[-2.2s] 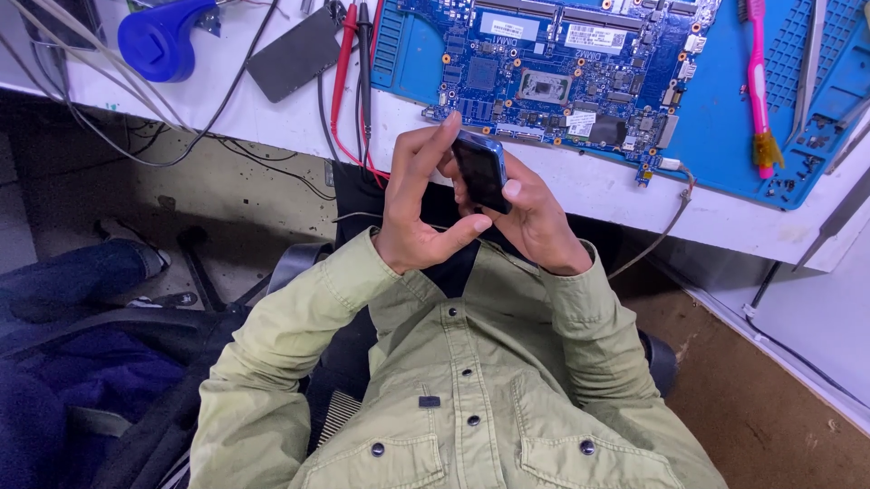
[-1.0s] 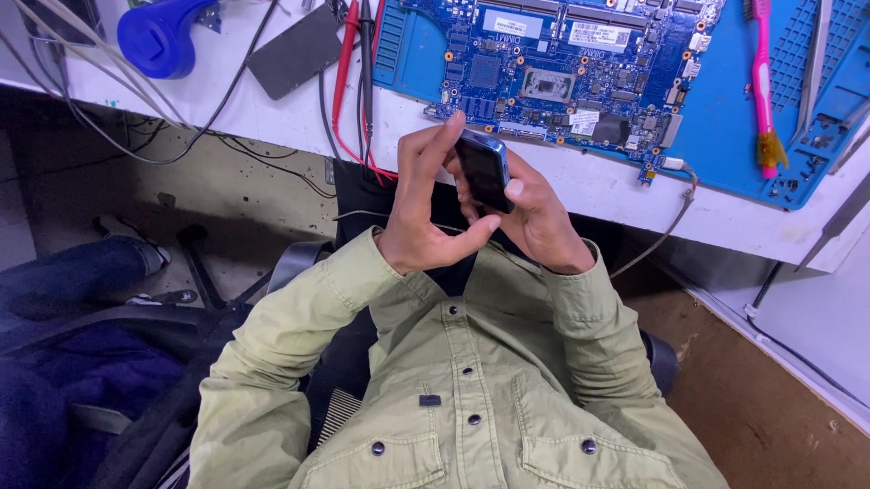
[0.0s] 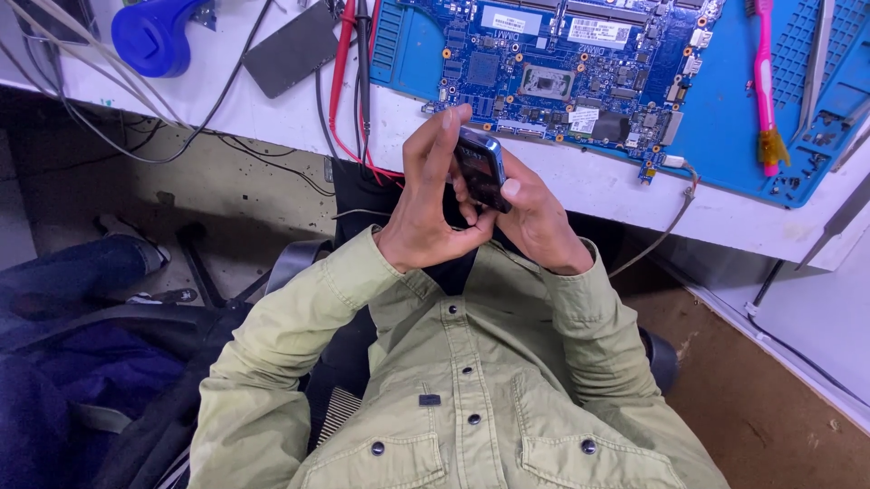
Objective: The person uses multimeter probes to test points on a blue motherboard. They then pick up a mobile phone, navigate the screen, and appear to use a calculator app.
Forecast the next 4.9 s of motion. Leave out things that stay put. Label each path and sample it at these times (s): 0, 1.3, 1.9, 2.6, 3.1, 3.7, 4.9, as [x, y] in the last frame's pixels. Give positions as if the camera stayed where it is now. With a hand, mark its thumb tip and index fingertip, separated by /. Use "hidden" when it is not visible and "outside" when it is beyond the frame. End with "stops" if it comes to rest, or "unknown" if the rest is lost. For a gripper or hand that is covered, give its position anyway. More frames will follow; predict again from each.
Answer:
right hand: [503, 192]/[455, 140] [507, 188]/[459, 149] [506, 188]/[458, 146] [503, 174]/[457, 129] stops

